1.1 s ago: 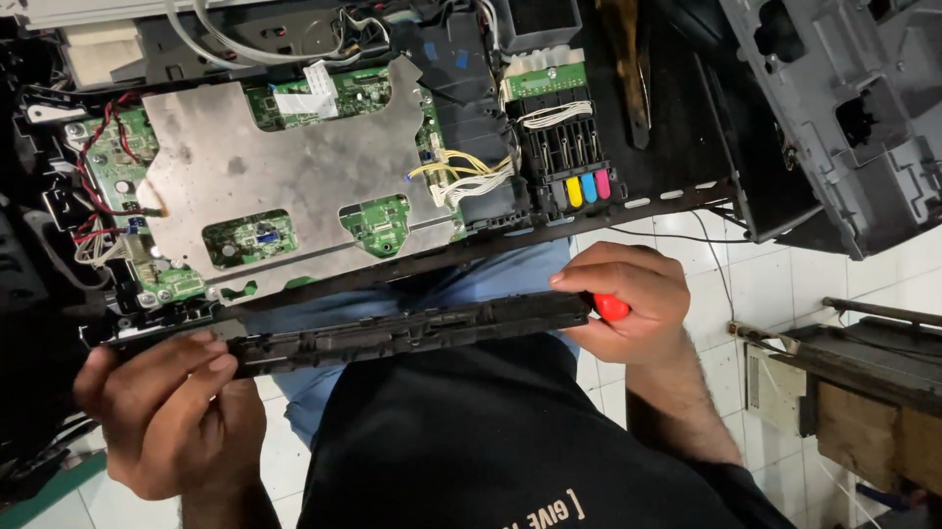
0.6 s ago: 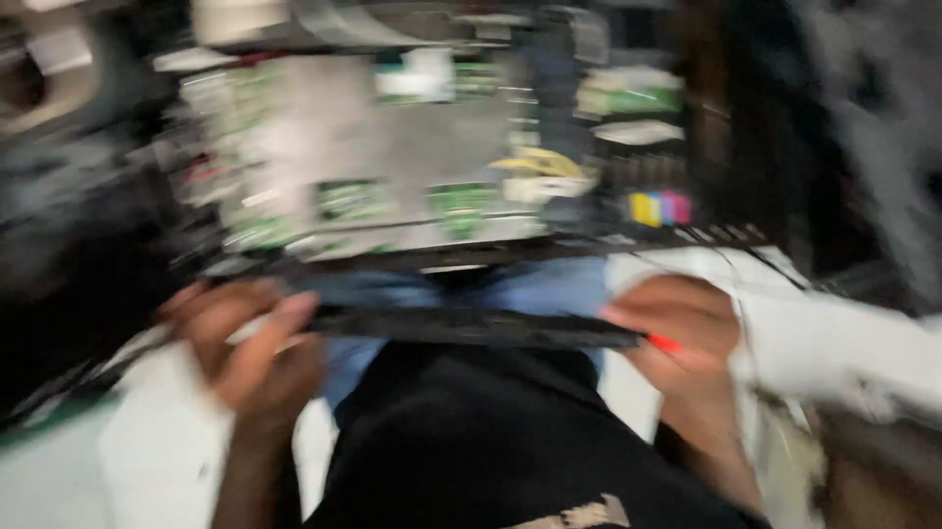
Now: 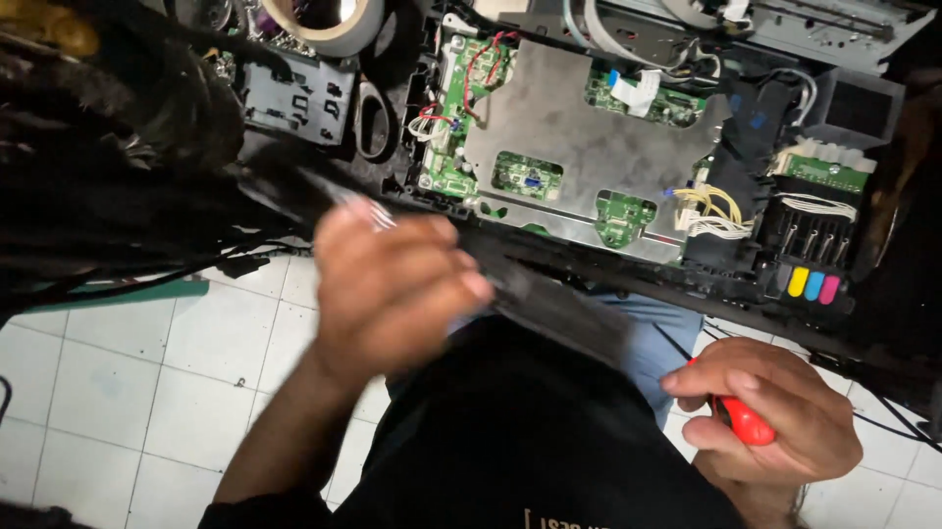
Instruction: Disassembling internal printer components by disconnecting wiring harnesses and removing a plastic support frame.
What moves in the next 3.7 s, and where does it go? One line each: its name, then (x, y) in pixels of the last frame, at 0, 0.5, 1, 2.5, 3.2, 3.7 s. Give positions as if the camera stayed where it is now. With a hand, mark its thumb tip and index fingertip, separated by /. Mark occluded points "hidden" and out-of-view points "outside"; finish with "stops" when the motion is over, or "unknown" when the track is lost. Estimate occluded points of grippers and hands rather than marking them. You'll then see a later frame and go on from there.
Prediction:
long black plastic support frame: (442, 264) (302, 81) (249, 57) (210, 46) (231, 54) (300, 69)
red-handled screwdriver: (733, 407) (752, 401) (744, 398) (731, 390) (836, 407) (845, 349)
left hand: (467, 292)/(487, 286) (316, 131)/(342, 134) (303, 101)/(317, 92) (311, 111)/(262, 34) (309, 158)/(255, 58) (332, 163)/(356, 95)
right hand: (689, 431)/(740, 374) (691, 370)/(731, 358) (685, 362)/(710, 355) (684, 355)/(695, 343) (826, 369)/(840, 354) (784, 303)/(816, 274)

